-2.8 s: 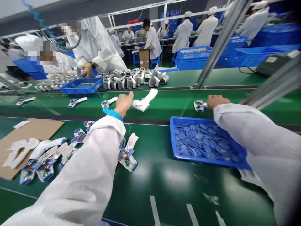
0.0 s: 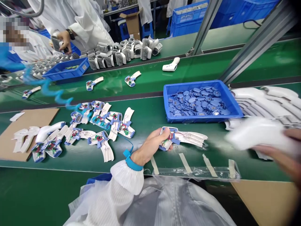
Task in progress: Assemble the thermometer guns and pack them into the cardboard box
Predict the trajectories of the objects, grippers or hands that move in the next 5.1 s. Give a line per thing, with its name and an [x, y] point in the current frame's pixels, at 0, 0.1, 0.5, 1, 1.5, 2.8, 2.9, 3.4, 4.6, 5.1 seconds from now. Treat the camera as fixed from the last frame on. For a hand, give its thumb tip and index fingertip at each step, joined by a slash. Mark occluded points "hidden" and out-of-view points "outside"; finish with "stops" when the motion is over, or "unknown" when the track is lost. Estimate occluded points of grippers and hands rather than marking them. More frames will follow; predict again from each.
thermometer body with circuit board: [180, 137] [177, 138] [177, 144] [173, 145] [153, 136] [169, 126] [170, 131] [166, 142] [125, 68] [125, 68]
white plastic cover shell: hidden hidden [176, 144] [174, 143] [156, 138] [169, 126] [170, 131] [168, 141] hidden hidden
thermometer body with circuit board: [132, 79] [132, 79] [132, 79] [132, 79] [132, 79] [132, 79] [132, 79] [132, 79] hidden [174, 66]
thermometer body with circuit board: [94, 83] [94, 83] [94, 83] [94, 83] [94, 83] [94, 83] [94, 83] [94, 83] [144, 78] [133, 109]
left hand: [171, 127]/[176, 135] [172, 128]/[178, 135] [185, 151]/[177, 141] [183, 151]/[178, 142] [154, 142]/[152, 132] [171, 129]/[171, 127] [169, 131]/[168, 131] [157, 126]/[157, 137] [139, 85]/[136, 84] [142, 124]/[139, 109]

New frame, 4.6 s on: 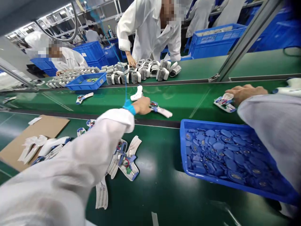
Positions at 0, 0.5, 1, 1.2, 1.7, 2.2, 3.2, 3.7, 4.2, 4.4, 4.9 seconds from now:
thermometer body with circuit board: hidden [198, 107] outside outside outside outside outside outside outside outside outside
thermometer body with circuit board: [159, 109] [141, 146] [138, 149] stops
left hand: [151, 111]/[148, 109] [148, 166]/[147, 145] outside outside [195, 219]/[183, 201] outside/[204, 218] [197, 219]/[194, 209] outside/[205, 225] outside/[204, 216] outside/[199, 214] outside/[197, 222]

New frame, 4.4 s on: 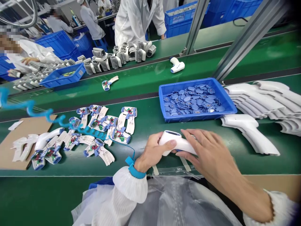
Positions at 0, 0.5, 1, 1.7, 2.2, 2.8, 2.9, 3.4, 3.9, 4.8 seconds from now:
thermometer body with circuit board: [175, 142] [166, 147] [163, 149] [146, 127] [151, 128] [160, 131] [161, 132] [162, 145] [156, 148] [147, 76]
white plastic cover shell: [177, 144] [172, 144] [171, 142] [153, 127] [157, 131] [166, 132] [167, 133] [171, 146] [163, 146] hidden
left hand: [179, 142]/[176, 138] [175, 151]/[176, 144] [180, 148]/[174, 141] [152, 135]/[154, 131] [157, 133]/[155, 130] [172, 137]/[168, 131] [171, 135]/[167, 131] [160, 127]/[155, 142] [151, 119]/[148, 134] [123, 87]/[122, 94]
right hand: [181, 147]/[180, 136] [163, 124]/[172, 139] [169, 118]/[175, 136] [167, 104]/[169, 104] [173, 116]/[168, 113] [171, 130]/[159, 123] [172, 129]/[162, 126] [169, 148]/[168, 144] [160, 146]/[162, 147] unknown

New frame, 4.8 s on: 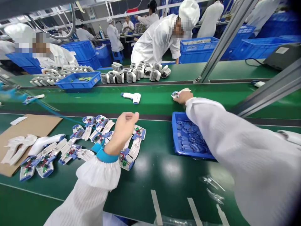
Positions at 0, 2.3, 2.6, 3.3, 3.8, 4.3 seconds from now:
thermometer body with circuit board: hidden [188, 204] [194, 211] [184, 217] [177, 223] [171, 224]
white plastic cover shell: hidden hidden [186, 191] [183, 200] [174, 201] [174, 197]
left hand: [139, 110]/[136, 114] [187, 183]/[183, 179] [190, 194]/[184, 183] [170, 197]/[167, 170] [179, 217]/[165, 190] [186, 208]/[177, 195]

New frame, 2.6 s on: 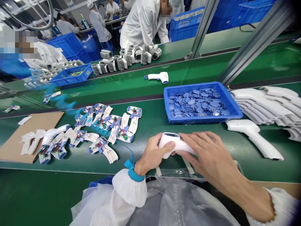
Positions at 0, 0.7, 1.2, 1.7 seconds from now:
thermometer body with circuit board: [174, 143] [169, 147] [163, 149] [159, 149]
white plastic cover shell: [175, 144] [173, 150] [166, 152] [165, 149]
left hand: [178, 143]/[175, 141] [164, 151]/[160, 134] [171, 161]/[160, 148] [176, 155]/[169, 149]
right hand: [180, 148]/[179, 137] [188, 146]/[177, 155] [174, 159]/[166, 145] [162, 124]/[169, 142]

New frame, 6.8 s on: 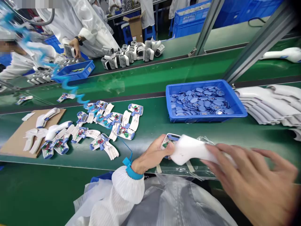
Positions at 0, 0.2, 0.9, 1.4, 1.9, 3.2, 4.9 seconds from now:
thermometer body with circuit board: [170, 143] [176, 144] [172, 150] [155, 140] [153, 136] [170, 150] [130, 69]
white plastic cover shell: [195, 151] [176, 147] [174, 149] [158, 143] [156, 135] [173, 152] hidden
thermometer body with circuit board: [66, 97] [66, 97] [66, 97] [66, 97] [66, 97] [66, 97] [108, 88]
left hand: [178, 144]/[178, 144] [181, 150]/[176, 143] [185, 158]/[178, 151] [152, 146]/[154, 134] [160, 131]/[160, 137] [165, 135]/[159, 145] [120, 96]/[117, 92]
right hand: [208, 159]/[206, 147] [184, 153]/[183, 139] [176, 124]/[177, 142] [191, 99]/[186, 99] [176, 105]/[172, 108] [170, 150]/[167, 151] [173, 136]/[168, 129]

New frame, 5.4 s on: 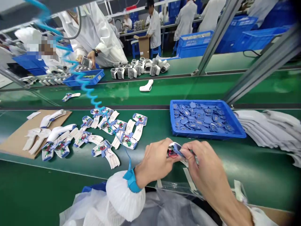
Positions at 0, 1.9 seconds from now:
left hand: [179, 157]/[173, 153] [184, 151]/[182, 150]

